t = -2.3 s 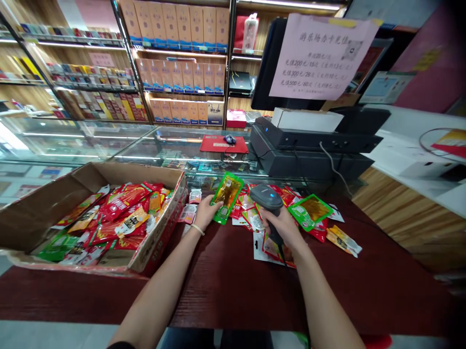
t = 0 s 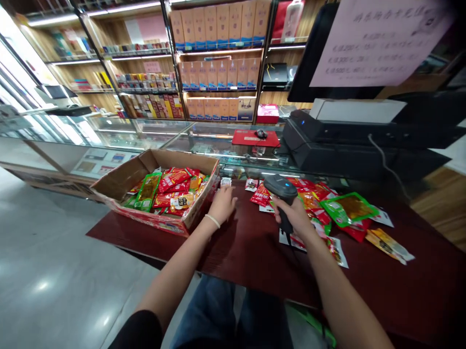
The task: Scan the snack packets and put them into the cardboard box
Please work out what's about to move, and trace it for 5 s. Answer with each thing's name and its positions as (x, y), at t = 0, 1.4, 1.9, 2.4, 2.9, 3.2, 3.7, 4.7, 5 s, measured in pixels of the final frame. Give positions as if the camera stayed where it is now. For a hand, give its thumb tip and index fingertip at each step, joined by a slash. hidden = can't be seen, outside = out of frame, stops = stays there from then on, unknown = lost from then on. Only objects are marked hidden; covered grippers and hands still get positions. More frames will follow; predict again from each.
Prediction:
black handheld barcode scanner: (281, 196) (278, 199) (272, 202) (271, 202) (268, 207) (271, 204) (286, 200) (296, 194) (294, 195)
small white and red snack packet: hidden (230, 190) (233, 191) (237, 191) (234, 190) (235, 188) (204, 153) hidden hidden
small white and red snack packet: (226, 182) (226, 182) (226, 182) (226, 182) (226, 182) (226, 182) (226, 182) (237, 189) (241, 191)
left hand: (235, 199)/(238, 190) (236, 195)/(232, 192) (232, 193)/(229, 188) (234, 192)/(231, 190) (234, 193)/(233, 187) (234, 192)/(232, 188) (197, 159)/(197, 152) (240, 190)/(238, 180) (239, 194)/(242, 192)
right hand: (272, 197)/(275, 205) (267, 201)/(275, 213) (262, 206)/(270, 212) (262, 206)/(270, 213) (261, 213)/(268, 217) (263, 209)/(270, 213) (274, 201)/(278, 211) (285, 195)/(287, 203) (284, 196)/(287, 206)

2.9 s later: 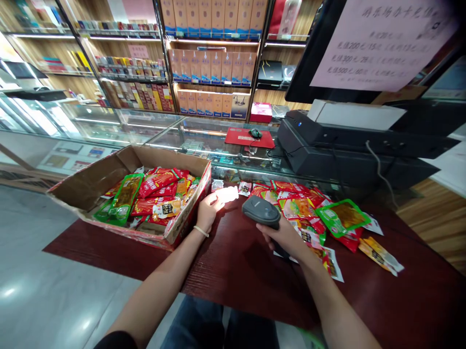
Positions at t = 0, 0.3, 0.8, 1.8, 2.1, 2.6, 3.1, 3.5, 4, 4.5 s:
black handheld barcode scanner: (264, 218) (267, 215) (284, 212) (295, 205) (293, 205) (289, 205) (284, 207) (269, 213) (270, 214) (289, 206)
small white and red snack packet: (226, 195) (227, 193) (191, 156) hidden hidden hidden hidden hidden hidden hidden
small white and red snack packet: (217, 184) (217, 184) (217, 184) (230, 192) (234, 195) (234, 190) (230, 187) (233, 188) (235, 188) (245, 176)
left hand: (226, 200)/(225, 192) (226, 198)/(224, 193) (182, 165)/(182, 155) (232, 196)/(231, 183) (231, 199)/(235, 197) (236, 195)/(232, 195) (234, 193)/(229, 189) (231, 192)/(226, 183) (231, 192)/(229, 186) (239, 186)/(235, 177)
right hand: (256, 225)/(264, 229) (259, 222)/(266, 225) (272, 213)/(275, 224) (284, 206)/(284, 214) (282, 207)/(284, 217) (278, 207)/(282, 219) (272, 208)/(276, 219) (261, 216)/(263, 211) (262, 218)/(268, 223) (276, 209)/(279, 221)

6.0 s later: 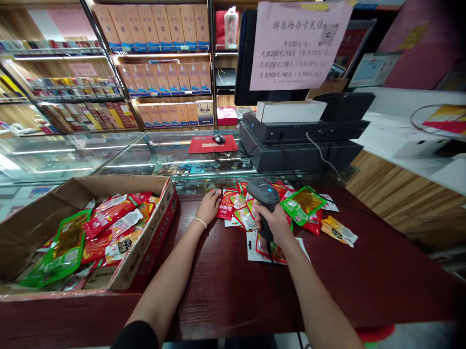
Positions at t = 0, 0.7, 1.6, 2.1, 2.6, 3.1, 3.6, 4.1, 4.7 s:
black handheld barcode scanner: (264, 200) (256, 204) (230, 224) (240, 215) (240, 210) (257, 213) (334, 257) (349, 262) (264, 239)
small white snack packet with black label: (218, 194) (205, 203) (201, 204) (198, 205) hidden hidden hidden hidden hidden
small white and orange snack packet: hidden hidden hidden hidden hidden hidden hidden (254, 227) (203, 215)
left hand: (220, 200)/(223, 194) (204, 207)/(203, 204) unknown
right hand: (254, 203)/(257, 211) (245, 208)/(251, 216) (223, 233)/(229, 231) (229, 220)/(238, 225) (229, 216)/(235, 219) (244, 219)/(252, 226) (317, 257)/(326, 275) (332, 262)/(341, 283) (254, 248)/(259, 239)

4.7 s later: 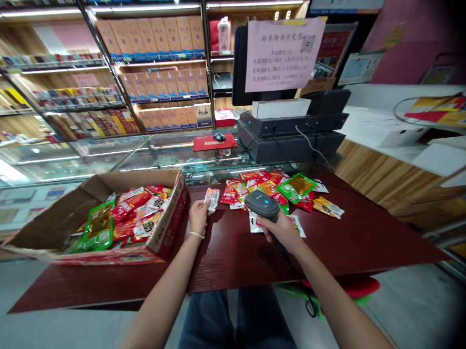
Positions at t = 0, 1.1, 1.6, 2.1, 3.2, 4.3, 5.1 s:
black handheld barcode scanner: (264, 210) (245, 203) (239, 193) (264, 179) (262, 187) (258, 190) hidden
small white and orange snack packet: (212, 199) (166, 170) hidden hidden hidden hidden hidden
red snack packet: (230, 193) (230, 193) (230, 193) (230, 193) (218, 196) stops
left hand: (212, 200)/(210, 202) (155, 180)/(156, 175) (141, 191)/(148, 183) (223, 189)/(225, 184) (217, 197)/(216, 196) (217, 196)/(216, 192) (214, 195)/(214, 191)
right hand: (256, 217)/(260, 212) (233, 209)/(241, 206) (229, 196)/(238, 204) (256, 183)/(263, 192) (254, 190)/(259, 195) (249, 193)/(255, 200) unknown

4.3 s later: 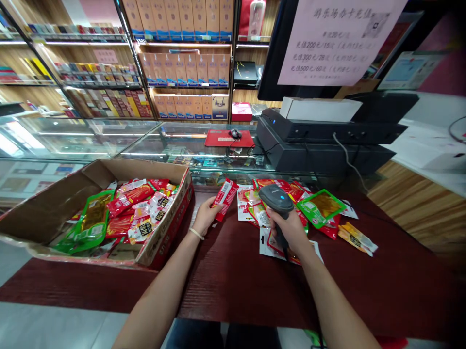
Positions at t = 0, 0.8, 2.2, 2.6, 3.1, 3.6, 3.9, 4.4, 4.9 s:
black handheld barcode scanner: (277, 207) hidden (324, 201) (346, 201) (334, 201) (270, 210) (267, 212) (269, 211) (261, 214)
red snack packet: (225, 200) (224, 200) (129, 201) stops
red-edged orange snack packet: (286, 207) (286, 207) (286, 207) (288, 204) (265, 197) (223, 198) (208, 205) (214, 201) (219, 201)
left hand: (225, 204)/(224, 198) (223, 202)/(222, 197) (248, 194)/(251, 187) (281, 211)/(281, 199) (260, 200)/(257, 199) (221, 204)/(218, 203) (211, 198)/(213, 203) (212, 198)/(224, 198) (225, 206)/(223, 206)

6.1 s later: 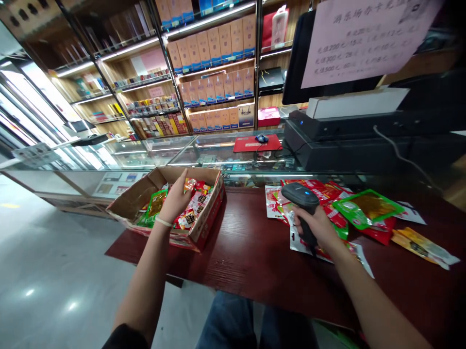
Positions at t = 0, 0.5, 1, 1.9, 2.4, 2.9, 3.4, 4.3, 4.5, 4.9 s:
black handheld barcode scanner: (301, 205) (342, 196) (387, 197) (345, 196) (291, 207) (292, 207) (308, 202) (346, 197) (377, 198) (432, 204)
red-edged orange snack packet: (205, 176) (184, 190) (184, 190) (184, 190) (184, 190) (184, 190) (184, 190) hidden hidden hidden
red snack packet with white stripe: hidden (301, 183) (317, 185) (264, 189) (243, 191) (244, 191) (257, 176) (180, 200) (180, 200) hidden
left hand: (191, 189)/(191, 169) (257, 187)/(262, 178) (306, 187)/(313, 182) (265, 194)/(261, 192) (250, 195)/(247, 195) (251, 195)/(246, 194) (253, 189)/(249, 184) (243, 194)/(245, 185) (291, 208)/(294, 200) (335, 253)/(339, 238)
right hand: (291, 207)/(298, 215) (328, 195)/(334, 207) (369, 192)/(371, 202) (329, 195)/(333, 208) (284, 211)/(290, 211) (284, 210)/(293, 217) (296, 205)/(302, 215) (333, 197)/(337, 207) (359, 197)/(363, 207) (414, 200)/(411, 211)

